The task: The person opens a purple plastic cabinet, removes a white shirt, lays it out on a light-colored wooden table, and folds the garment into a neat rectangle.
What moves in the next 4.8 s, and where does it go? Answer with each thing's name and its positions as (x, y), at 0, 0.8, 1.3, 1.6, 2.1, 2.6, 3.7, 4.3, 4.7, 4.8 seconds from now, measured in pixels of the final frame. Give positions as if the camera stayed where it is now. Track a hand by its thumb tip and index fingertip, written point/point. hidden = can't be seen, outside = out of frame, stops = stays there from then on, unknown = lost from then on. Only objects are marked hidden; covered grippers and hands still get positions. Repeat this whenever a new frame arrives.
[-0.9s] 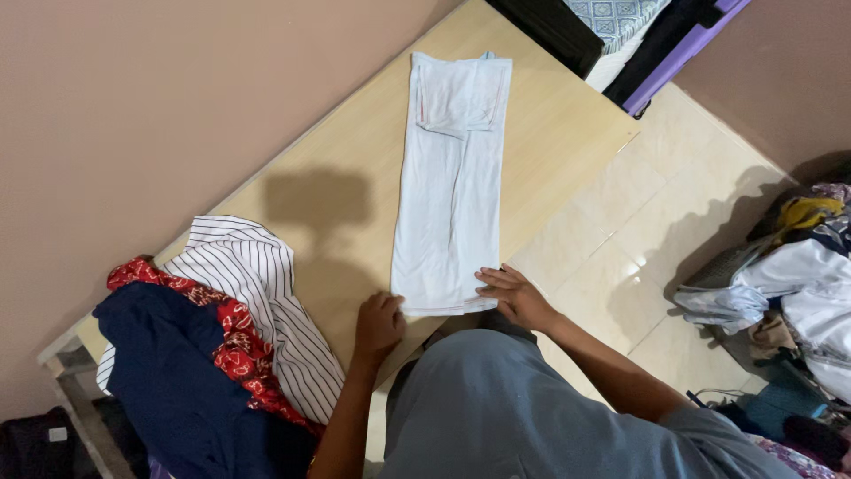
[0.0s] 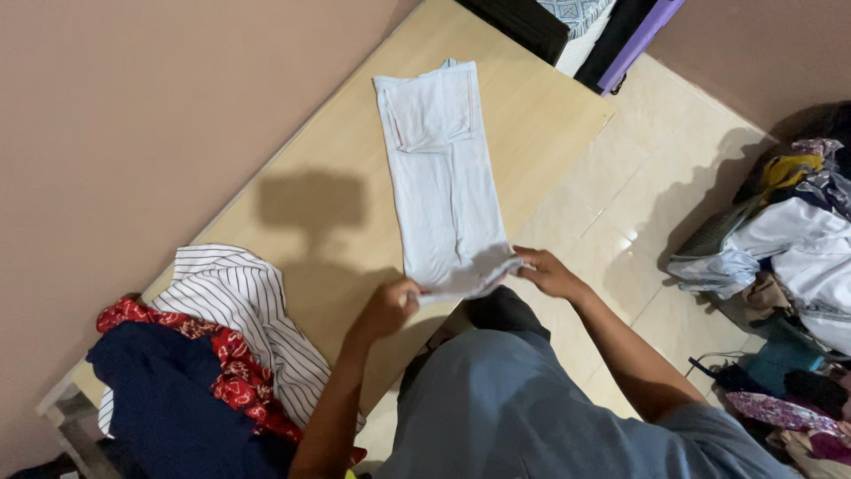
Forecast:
white shirt: (443, 186) (445, 156) (445, 153) (440, 149) (441, 176) (442, 188) (444, 181) (444, 181) (450, 181) (454, 185)
left hand: (413, 300)/(419, 294) (404, 154)/(405, 161) (399, 162)/(391, 161) (404, 210)/(391, 210) (422, 244)/(414, 235) (425, 253)/(416, 242) (456, 207)/(447, 181) (439, 269)/(420, 240) (432, 275)/(429, 268) (432, 279)/(430, 274)
right hand: (514, 269)/(502, 263) (484, 138)/(482, 147) (485, 137)/(487, 144) (489, 180)/(498, 192) (499, 215)/(508, 203) (509, 232)/(508, 217) (457, 206)/(460, 175) (503, 245)/(506, 213) (520, 249)/(515, 238) (528, 251)/(525, 242)

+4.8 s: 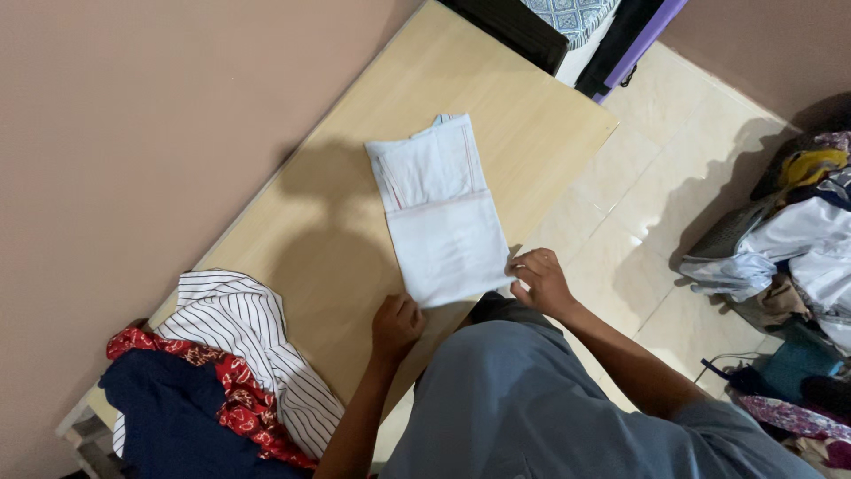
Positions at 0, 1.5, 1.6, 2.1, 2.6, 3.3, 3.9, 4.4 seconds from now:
white shirt: (439, 213) (431, 210) (431, 210) (431, 210) (431, 210) (430, 222) (482, 237) (526, 154)
left hand: (416, 310)/(414, 306) (434, 222)/(415, 201) (437, 227)/(412, 206) (431, 220)/(409, 201) (425, 204)/(377, 183) (404, 255)/(387, 251) (456, 260)/(436, 238) (503, 183)/(481, 170)
right hand: (515, 281)/(511, 272) (437, 218)/(434, 189) (441, 224)/(443, 194) (441, 218)/(455, 186) (428, 197)/(460, 156) (474, 231)/(490, 223) (528, 233)/(534, 230) (628, 217)/(634, 212)

